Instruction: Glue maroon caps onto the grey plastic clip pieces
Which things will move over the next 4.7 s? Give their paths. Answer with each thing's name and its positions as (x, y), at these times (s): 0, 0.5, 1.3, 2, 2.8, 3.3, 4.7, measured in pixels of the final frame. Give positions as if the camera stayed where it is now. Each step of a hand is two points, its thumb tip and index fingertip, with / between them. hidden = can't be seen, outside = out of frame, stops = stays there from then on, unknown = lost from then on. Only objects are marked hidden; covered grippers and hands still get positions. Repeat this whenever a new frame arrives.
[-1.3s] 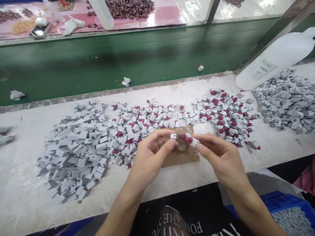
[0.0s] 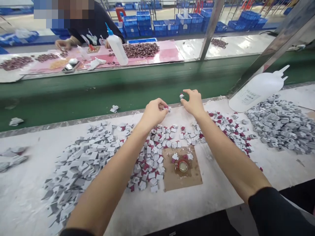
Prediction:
grey clip with maroon cap: (168, 109) (150, 112) (77, 123) stops
grey clip with maroon cap: (182, 96) (184, 104) (170, 168) (187, 171) (191, 171) (201, 167) (171, 98)
grey plastic clip piece: hidden hidden hidden hidden (164, 157) (191, 158) hidden
grey clip with maroon cap: hidden hidden (212, 96) (212, 96) (212, 96) (212, 96) (185, 99)
left hand: (168, 111)/(168, 109) (179, 94)/(175, 93) (179, 161)/(183, 159) (113, 126)/(115, 126) (168, 160)/(169, 154) (194, 161)/(196, 155) (173, 94)/(169, 94)
right hand: (183, 100)/(182, 93) (184, 106)/(182, 103) (187, 165)/(185, 157) (194, 171)/(187, 168) (195, 168)/(190, 167) (205, 160)/(201, 155) (180, 97)/(183, 98)

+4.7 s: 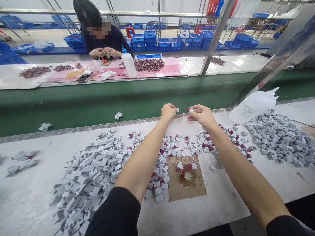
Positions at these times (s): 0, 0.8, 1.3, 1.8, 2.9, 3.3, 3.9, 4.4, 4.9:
grey clip with maroon cap: (177, 109) (108, 129) stops
grey clip with maroon cap: (190, 111) (185, 177) (197, 185) (195, 183) (201, 172) (202, 168) (201, 163) (184, 108) (178, 108)
grey plastic clip piece: hidden hidden hidden hidden (183, 169) (193, 165) (192, 163) hidden hidden
grey clip with maroon cap: hidden hidden hidden hidden hidden hidden hidden (225, 106) (216, 121)
left hand: (178, 105)/(175, 105) (182, 171)/(186, 167) (113, 181)/(116, 174) (128, 176)/(129, 171) (188, 171)/(187, 168) (198, 168)/(198, 165) (194, 166)/(199, 167) (181, 110)/(182, 109) (176, 110)/(177, 106)
right hand: (185, 109)/(188, 109) (194, 175)/(190, 171) (205, 186)/(202, 184) (202, 184)/(198, 183) (203, 170)/(199, 167) (204, 167)/(201, 163) (201, 165)/(195, 161) (211, 125)/(206, 122) (206, 102)/(210, 99)

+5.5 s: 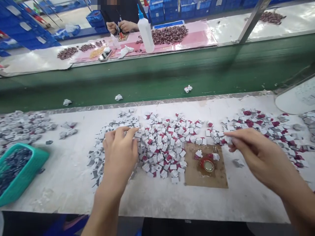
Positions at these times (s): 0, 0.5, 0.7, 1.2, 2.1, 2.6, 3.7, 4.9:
grey clip with maroon cap: (228, 139) (236, 158) (235, 160) (222, 168) (235, 161) (237, 165) (206, 87) (169, 104)
grey plastic clip piece: hidden (163, 144) (182, 149) (196, 156) (215, 153) (219, 161) hidden hidden
grey clip with maroon cap: hidden hidden hidden hidden hidden (283, 92) (247, 78) (229, 169)
left hand: (135, 137)/(139, 131) (167, 147)/(158, 144) (186, 152)/(177, 147) (202, 160)/(198, 157) (222, 157)/(221, 155) (224, 163)/(228, 161) (209, 85)/(203, 86) (139, 149)/(137, 142)
right hand: (232, 140)/(222, 137) (237, 160)/(230, 157) (234, 161)/(231, 156) (222, 170)/(217, 165) (235, 160)/(229, 154) (229, 165)/(225, 158) (235, 78)/(239, 77) (229, 169)/(227, 164)

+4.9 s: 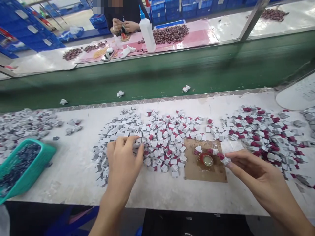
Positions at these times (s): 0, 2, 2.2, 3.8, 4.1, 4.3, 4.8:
grey clip with maroon cap: (224, 159) (221, 160) (229, 157) (247, 153) hidden hidden hidden
grey plastic clip piece: hidden hidden (214, 175) (230, 157) (230, 138) (230, 128) (230, 53)
right hand: (227, 162)/(225, 158) (218, 162)/(210, 161) (224, 158)/(221, 155) (239, 161)/(241, 156) (235, 107)/(233, 98) unknown

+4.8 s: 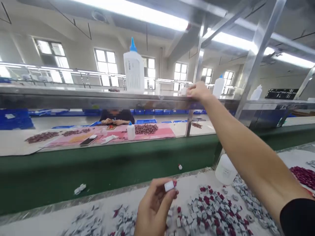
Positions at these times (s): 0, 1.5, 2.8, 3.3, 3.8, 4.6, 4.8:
grey clip with maroon cap: (174, 184) (182, 199) (201, 228) (142, 180) (132, 179) (127, 192) (147, 195)
grey plastic clip piece: (169, 186) (179, 198) (199, 222) hidden hidden hidden hidden
grey clip with maroon cap: (180, 167) (180, 167) (180, 167) (180, 167) (180, 167) (168, 168) (180, 171)
crumpled white tissue: (186, 91) (186, 188) (188, 164) hidden hidden hidden hidden
left hand: (176, 182)/(173, 183) (182, 199)/(187, 192) (195, 225)/(199, 218) (148, 178)/(143, 181) (136, 171)/(133, 172) (134, 189)/(124, 197) (150, 195)/(144, 198)
right hand: (186, 79)/(184, 87) (187, 204)/(189, 191) (193, 163)/(199, 162) (204, 83)/(200, 83) unknown

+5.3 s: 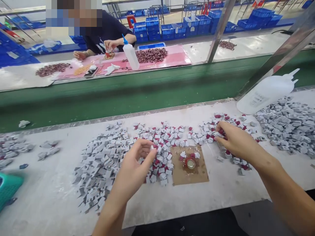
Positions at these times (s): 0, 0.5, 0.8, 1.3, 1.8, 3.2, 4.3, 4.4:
grey clip with maroon cap: (155, 148) (149, 129) (159, 107) (151, 100) (140, 105) hidden hidden hidden
large white glue bottle: (265, 94) (265, 94) (265, 94) (267, 91) hidden (213, 193) (206, 193) (206, 194)
left hand: (154, 145)/(150, 145) (150, 127)/(148, 127) (158, 106)/(157, 105) (158, 92)/(151, 89) (172, 141)/(163, 127) (214, 190)/(219, 187) (206, 183)/(222, 186) (206, 182)/(222, 186)
right hand: (217, 135)/(220, 134) (220, 138)/(218, 136) (224, 139)/(220, 138) (257, 100)/(288, 89) unknown

